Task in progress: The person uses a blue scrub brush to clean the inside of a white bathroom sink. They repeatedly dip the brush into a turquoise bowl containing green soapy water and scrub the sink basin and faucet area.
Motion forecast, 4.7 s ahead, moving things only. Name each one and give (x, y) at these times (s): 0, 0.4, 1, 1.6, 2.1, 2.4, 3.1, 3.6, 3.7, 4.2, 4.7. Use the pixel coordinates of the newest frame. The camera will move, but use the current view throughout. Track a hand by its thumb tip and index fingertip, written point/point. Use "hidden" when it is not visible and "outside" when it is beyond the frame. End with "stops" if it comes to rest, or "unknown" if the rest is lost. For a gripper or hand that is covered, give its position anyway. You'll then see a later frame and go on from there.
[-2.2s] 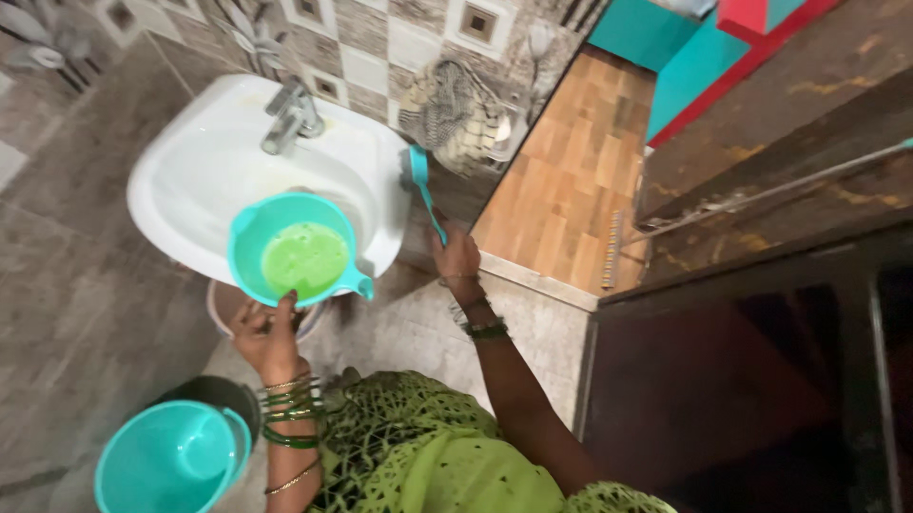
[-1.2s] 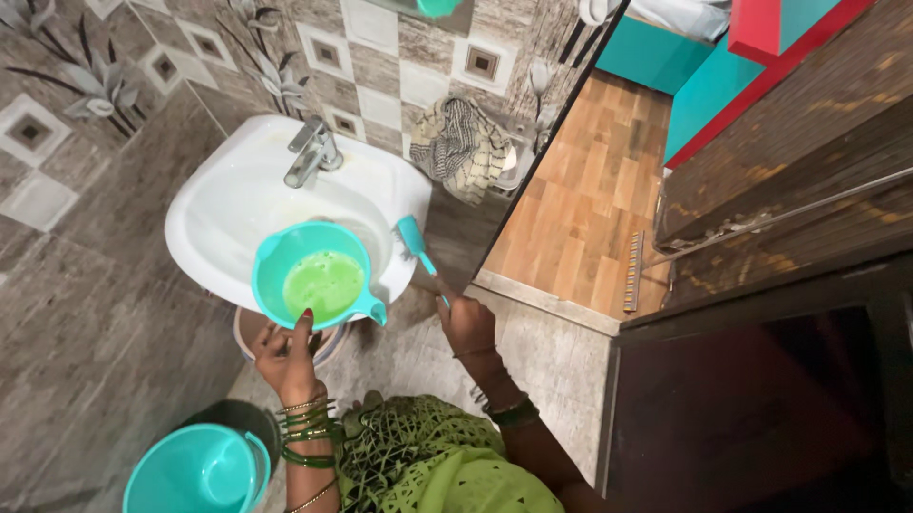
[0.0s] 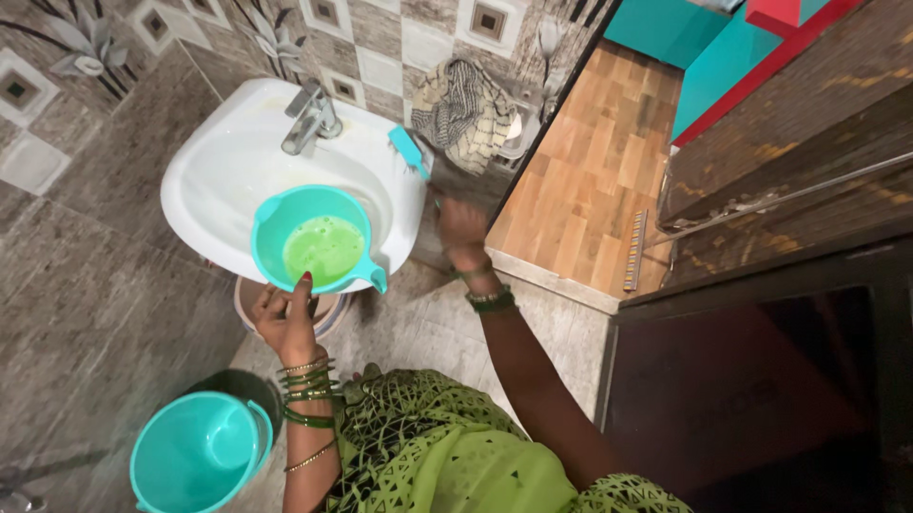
turquoise plastic bowl with handle: (312, 239) (314, 242) (309, 243) (314, 238) (316, 239) (329, 245) (311, 248) (315, 243) (324, 243) (320, 250) (321, 263)
blue scrub brush: (422, 170) (420, 194) (444, 199) (447, 192) (426, 217) (431, 260) (421, 281) (434, 236) (430, 263) (431, 235) (431, 229)
left hand: (303, 278)/(304, 296) (305, 283)/(307, 298) (299, 283)/(300, 300) (306, 277)/(308, 295) (311, 279)/(311, 296) (325, 287)/(325, 305) (309, 291)/(307, 318) (315, 285)/(315, 302) (324, 286)/(323, 304) (321, 292)/(323, 303) (323, 307)/(325, 328)
right hand: (434, 209)/(441, 211) (440, 241)/(441, 239) (451, 238)/(453, 218) (453, 234)/(457, 219) (441, 259)/(441, 242) (450, 304)/(443, 279) (435, 320)/(432, 296) (446, 278)/(448, 263) (448, 310)/(442, 283) (442, 277)/(443, 255) (443, 270)/(446, 251)

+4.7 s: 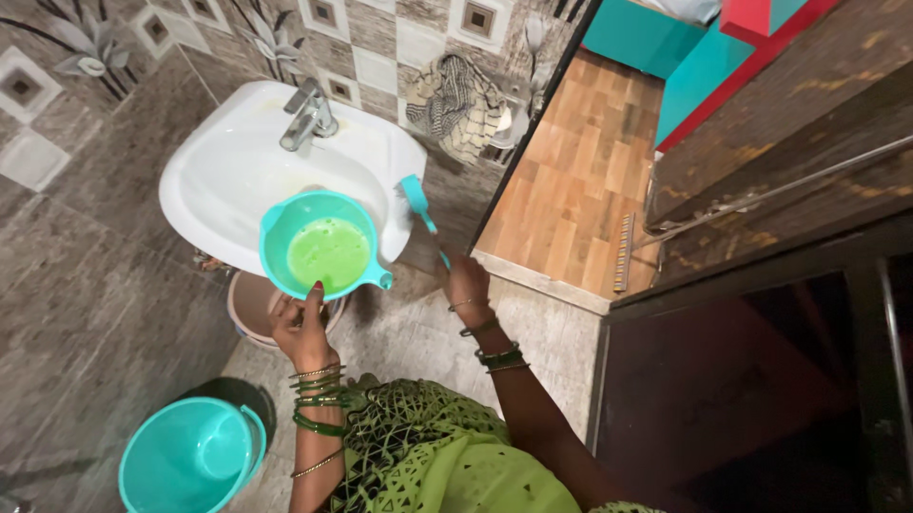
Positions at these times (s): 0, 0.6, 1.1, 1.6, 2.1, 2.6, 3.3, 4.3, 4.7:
turquoise plastic bowl with handle: (320, 245) (306, 250) (242, 227) (219, 227) (215, 224) (211, 224) (214, 224) stops
blue scrub brush: (428, 221) (407, 197) (354, 127) (361, 152) (371, 157) (367, 152) (346, 141) (357, 180) (328, 158)
left hand: (319, 288)/(320, 309) (288, 292)/(296, 308) (223, 268)/(228, 282) (184, 267)/(180, 285) (176, 259)/(171, 272) (172, 256)/(172, 269) (174, 257)/(174, 269) (180, 256)/(175, 269) (184, 253)/(179, 266)
right hand: (438, 262)/(441, 243) (427, 234)/(432, 219) (375, 155)/(380, 144) (379, 179)/(385, 168) (394, 179)/(408, 175) (394, 173)/(402, 168) (372, 168)/(374, 157) (367, 219)/(376, 206) (337, 195)/(349, 185)

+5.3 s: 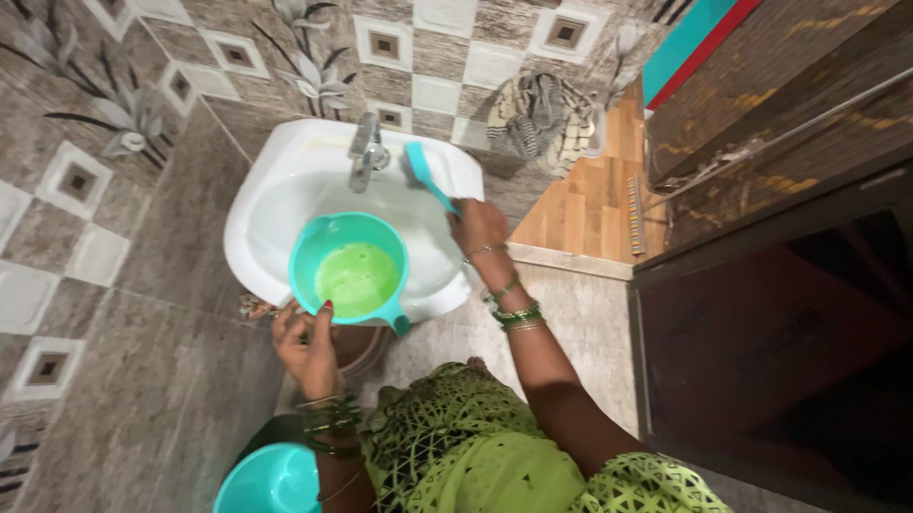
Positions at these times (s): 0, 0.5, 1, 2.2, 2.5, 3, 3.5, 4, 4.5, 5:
turquoise plastic bowl with handle: (349, 268) (350, 265) (340, 258) (258, 237) (258, 233) (252, 236) (253, 240) (252, 240) (247, 243) (226, 328)
blue scrub brush: (431, 182) (413, 174) (414, 176) (306, 160) (305, 156) (313, 138) (263, 219) (260, 245) (317, 196) (326, 251)
left hand: (327, 307)/(325, 328) (327, 305)/(328, 322) (313, 292)/(310, 308) (245, 270)/(245, 287) (246, 268)/(250, 286) (237, 273)/(243, 293) (241, 275)/(245, 295) (239, 277)/(246, 298) (236, 286)/(243, 305) (247, 372)/(229, 394)
right hand: (448, 216)/(453, 205) (430, 209)/(437, 197) (429, 210)/(435, 198) (330, 164)/(330, 168) (326, 169)/(329, 174) (331, 161)/(334, 167) (351, 201)/(304, 204) (323, 245)/(296, 237) (392, 214)/(347, 188) (381, 261)/(352, 249)

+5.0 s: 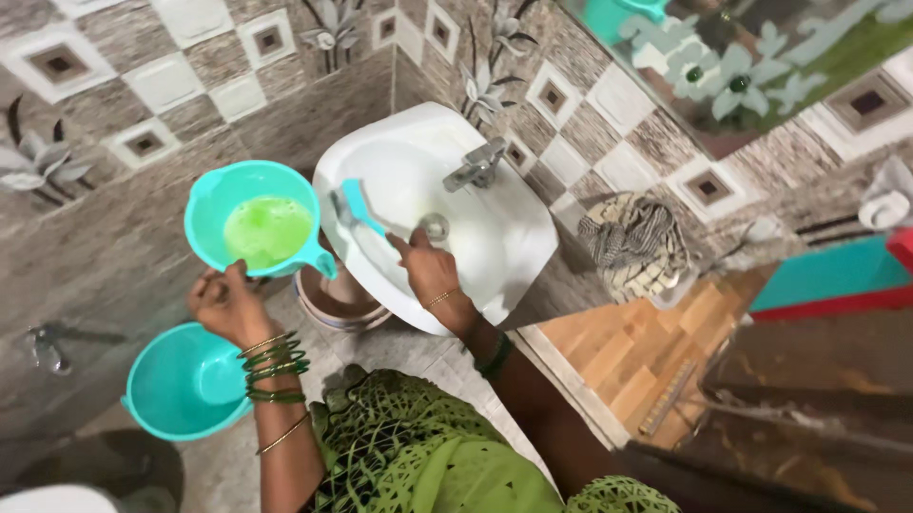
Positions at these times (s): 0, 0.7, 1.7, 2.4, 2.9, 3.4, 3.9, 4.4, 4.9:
turquoise plastic bowl with handle: (253, 219) (326, 258) (346, 258) (352, 256) (350, 253) (348, 253) (348, 246) (350, 247) (340, 243)
blue scrub brush: (371, 221) (437, 261) (394, 224) (411, 225) (456, 203) (405, 219) (461, 178) (414, 188) (460, 186)
left hand: (239, 264)/(213, 270) (314, 306)/(309, 312) (339, 301)/(326, 308) (346, 299)/(348, 314) (345, 297)/(347, 315) (346, 298)/(338, 311) (343, 293)/(344, 307) (346, 293)/(343, 306) (338, 289)/(339, 304)
right hand: (406, 260)/(391, 234) (455, 280)/(450, 276) (414, 246)/(406, 229) (432, 246)/(422, 230) (471, 240)/(465, 221) (428, 242)/(418, 227) (478, 222)/(472, 203) (440, 222)/(432, 204) (478, 231)/(477, 206)

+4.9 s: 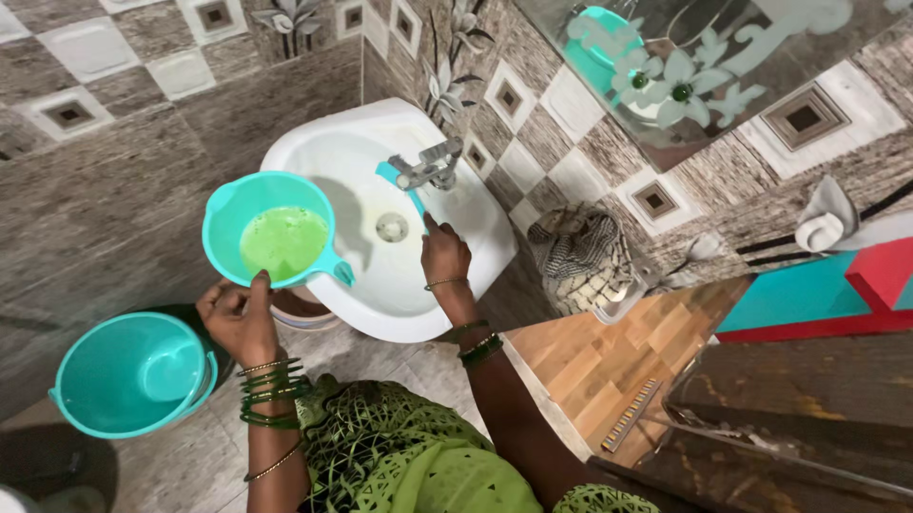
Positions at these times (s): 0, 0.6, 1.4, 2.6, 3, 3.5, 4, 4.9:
turquoise plastic bowl with handle: (270, 231) (281, 237) (287, 240) (299, 243) (294, 231) (292, 225) (250, 188) (246, 188)
blue scrub brush: (409, 191) (392, 193) (391, 260) (373, 244) (374, 260) (406, 234) (358, 207) (348, 201)
left hand: (261, 278)/(261, 294) (274, 283)/(271, 298) (281, 288)/(280, 303) (288, 287)/(287, 304) (279, 274)/(278, 290) (254, 255)/(248, 274) (217, 223)/(210, 238) (221, 223)/(214, 239)
right hand: (424, 238)/(425, 213) (406, 232)/(407, 211) (407, 284)/(408, 271) (384, 269)/(381, 250) (392, 291)/(389, 277) (416, 270)/(418, 255) (372, 242)/(372, 228) (355, 238)/(361, 222)

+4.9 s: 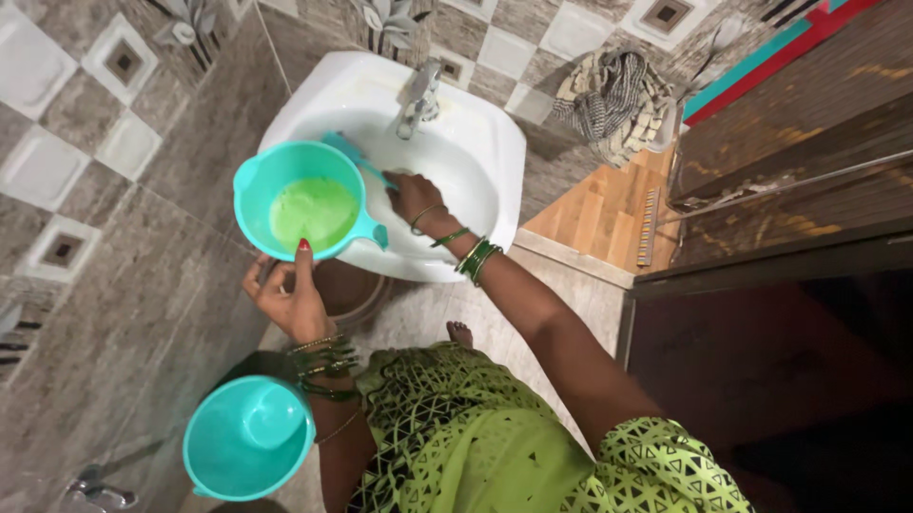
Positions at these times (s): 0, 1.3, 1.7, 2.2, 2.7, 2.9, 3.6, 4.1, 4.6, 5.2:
turquoise plastic bowl with handle: (300, 201) (304, 205) (303, 203) (304, 204) (308, 203) (307, 204) (311, 204) (310, 210) (316, 206) (323, 211)
blue scrub brush: (362, 162) (404, 195) (409, 173) (404, 206) (373, 181) (364, 156) (449, 174) (400, 172) (471, 202) (348, 222)
right hand: (393, 192)/(386, 175) (425, 213)/(419, 201) (439, 198)/(428, 184) (430, 227)/(422, 214) (396, 205)/(386, 188) (401, 187)/(388, 169) (485, 210)/(468, 187) (427, 195)/(419, 180) (497, 227)/(496, 211) (387, 234)/(387, 236)

